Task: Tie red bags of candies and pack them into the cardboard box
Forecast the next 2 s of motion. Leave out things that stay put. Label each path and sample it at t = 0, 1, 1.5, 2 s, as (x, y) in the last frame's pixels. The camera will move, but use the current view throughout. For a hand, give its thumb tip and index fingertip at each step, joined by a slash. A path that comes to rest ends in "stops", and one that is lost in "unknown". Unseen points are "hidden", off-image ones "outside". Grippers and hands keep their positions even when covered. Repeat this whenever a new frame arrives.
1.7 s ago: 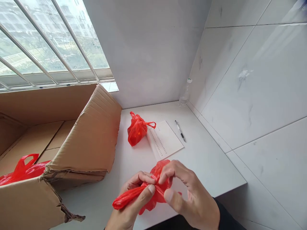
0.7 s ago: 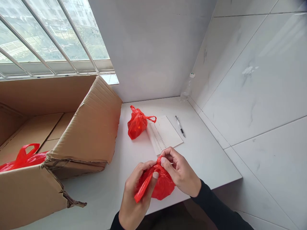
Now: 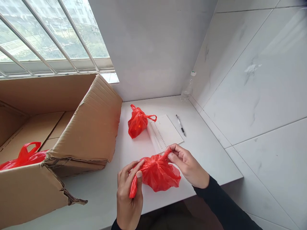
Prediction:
red plastic candy bag: (159, 173) (158, 170) (156, 162) (157, 163)
left hand: (141, 174)/(144, 161) (130, 172)/(132, 190) unknown
right hand: (168, 152)/(165, 155) (173, 143)/(174, 154) (172, 143)/(169, 151) (172, 145)/(170, 153)

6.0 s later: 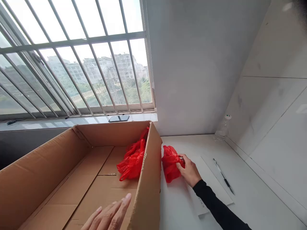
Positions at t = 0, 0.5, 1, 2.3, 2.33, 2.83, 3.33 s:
red plastic candy bag: (171, 164) (206, 229) outside outside outside outside outside
right hand: (177, 162)/(176, 156) (206, 212)/(202, 199) (214, 209)/(205, 195) (239, 210)/(230, 200) (239, 210)/(229, 200) (246, 200)/(235, 196) (247, 218)/(238, 206)

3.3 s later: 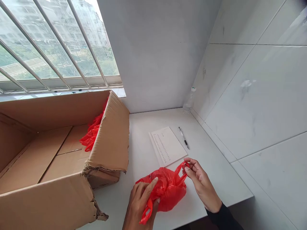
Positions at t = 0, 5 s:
red plastic candy bag: (166, 188) (69, 169)
left hand: (156, 198)/(158, 180) (65, 155)/(69, 147)
right hand: (187, 167)/(185, 161) (171, 198)/(170, 195)

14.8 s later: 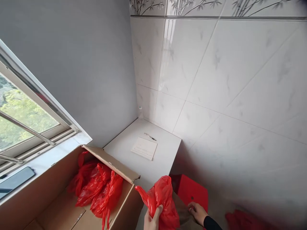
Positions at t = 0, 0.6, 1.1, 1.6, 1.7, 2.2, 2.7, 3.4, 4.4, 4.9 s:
red plastic candy bag: (162, 203) hidden hidden (166, 168) (170, 169) (171, 167) (166, 163) (151, 163) (154, 162) (154, 162)
right hand: (187, 207)/(188, 208) (167, 150)/(165, 151) (168, 151)/(168, 151) (170, 151)/(169, 151) (171, 151)/(170, 152) (169, 152)/(168, 153) (155, 153)/(150, 153) (165, 145)/(164, 146) (170, 146)/(169, 146) (173, 152)/(172, 154)

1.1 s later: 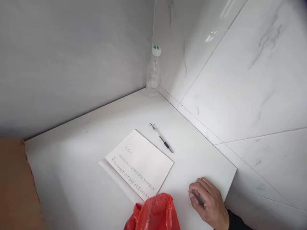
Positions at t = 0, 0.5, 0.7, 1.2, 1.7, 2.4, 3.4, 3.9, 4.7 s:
right hand: (192, 194)/(193, 197) (201, 203)/(198, 205) (204, 207)/(200, 209) (198, 207)/(193, 206) (155, 198)/(143, 197) (200, 214)/(191, 203) outside/(217, 223) outside outside

